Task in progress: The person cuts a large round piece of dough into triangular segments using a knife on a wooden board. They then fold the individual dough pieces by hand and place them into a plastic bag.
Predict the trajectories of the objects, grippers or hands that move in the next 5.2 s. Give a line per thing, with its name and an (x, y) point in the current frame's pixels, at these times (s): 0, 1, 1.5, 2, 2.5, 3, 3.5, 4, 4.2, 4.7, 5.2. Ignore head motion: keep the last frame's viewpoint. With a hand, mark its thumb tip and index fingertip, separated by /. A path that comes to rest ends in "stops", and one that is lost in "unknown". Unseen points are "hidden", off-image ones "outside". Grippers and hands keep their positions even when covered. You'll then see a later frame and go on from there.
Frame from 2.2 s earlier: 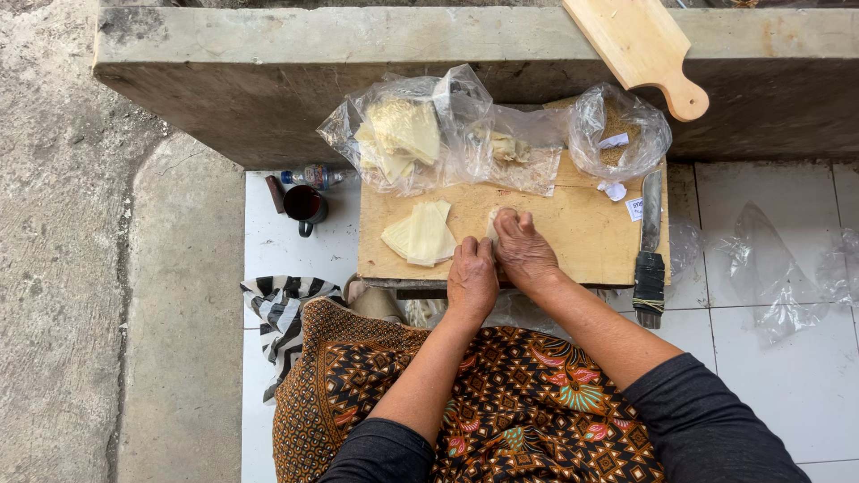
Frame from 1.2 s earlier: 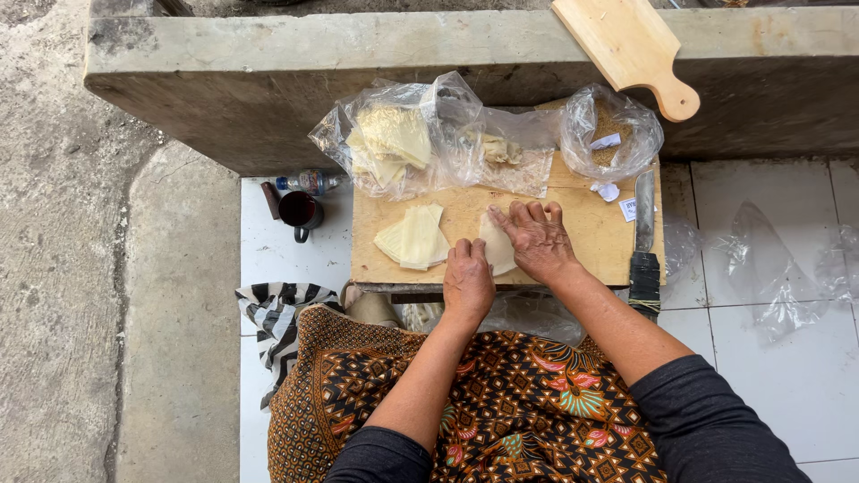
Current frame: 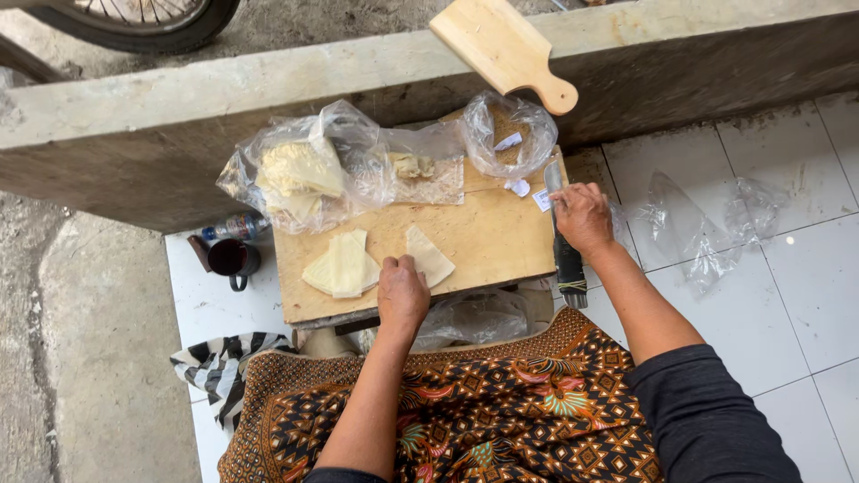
triangular dough wrapper: (428, 256) (424, 237) (424, 241) (421, 241) (430, 263) (430, 263) (430, 263) (430, 263) (430, 263) (430, 263) (392, 265)
white paper label: (542, 200) (542, 200) (542, 200) (537, 185) (462, 231) (463, 240) (513, 139) (506, 134) (515, 139) (457, 249) (416, 269)
crumpled white paper scrap: (518, 186) (518, 189) (580, 154) hidden hidden hidden hidden hidden hidden hidden hidden
left hand: (421, 274)/(410, 257) (456, 271)/(435, 254) (455, 272)/(433, 258) (454, 274)/(433, 257) (453, 236)/(456, 234) (445, 244)/(452, 239) (446, 235)/(445, 230) (441, 239)/(439, 235) (432, 240)/(430, 239) (397, 267)/(395, 270) (402, 277)/(402, 283)
right hand: (554, 208)/(551, 201) (530, 197)/(530, 181) (581, 169)/(580, 164) (541, 196)/(541, 187) (478, 238)/(461, 211) (481, 234)/(470, 227) (530, 137)/(527, 132) (518, 133)/(516, 130) (530, 142)/(528, 137) (476, 242)/(468, 237) (444, 269)/(427, 262)

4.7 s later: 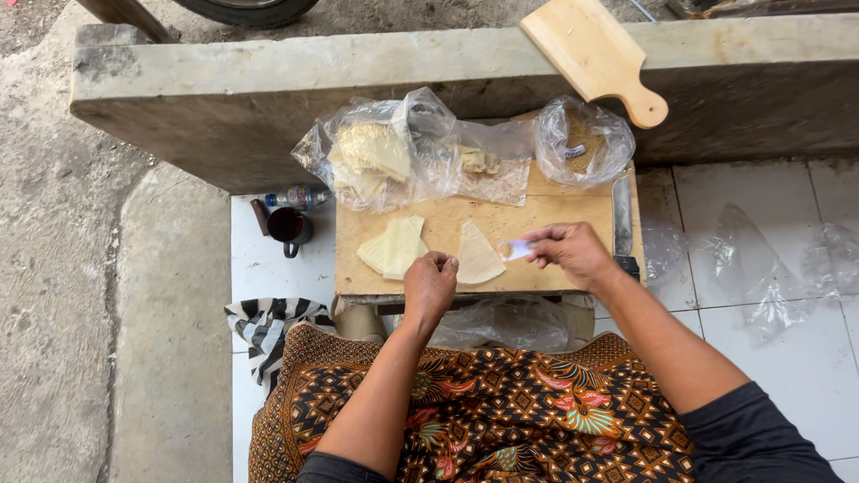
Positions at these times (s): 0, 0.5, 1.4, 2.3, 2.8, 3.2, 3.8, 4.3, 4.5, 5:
triangular dough wrapper: (476, 256) (466, 255) (459, 266) (450, 258) (450, 250) (456, 249) (459, 244) (456, 242) stops
white paper label: (517, 250) (477, 262) (551, 243) stops
left hand: (453, 257)/(449, 260) (454, 268)/(453, 273) (463, 266)/(456, 258) (467, 270)/(472, 267) (468, 268)/(466, 262) (467, 270)/(466, 269) (470, 277)/(468, 271) (463, 274)/(464, 264) (463, 278)/(462, 254) (464, 271)/(458, 238)
right hand: (536, 246)/(528, 240) (501, 267)/(485, 258) (496, 273)/(504, 269) (487, 275)/(484, 264) (485, 265)/(481, 258) (483, 269)/(481, 260) (495, 274)/(485, 262) (489, 261)/(479, 253) (487, 279)/(479, 253) (473, 263)/(478, 223)

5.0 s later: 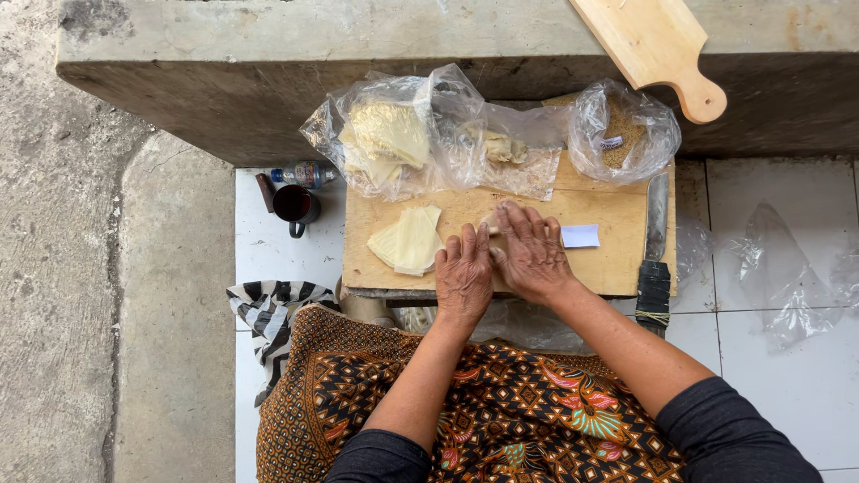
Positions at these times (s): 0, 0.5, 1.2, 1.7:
triangular dough wrapper: (493, 229) (490, 217) (526, 296) hidden
left hand: (486, 259)/(481, 224) (475, 251)/(477, 217) (506, 307)/(497, 287) (500, 406)/(493, 399)
right hand: (496, 252)/(504, 208) (502, 233)/(497, 195) (536, 303)/(531, 289) (519, 327)/(519, 318)

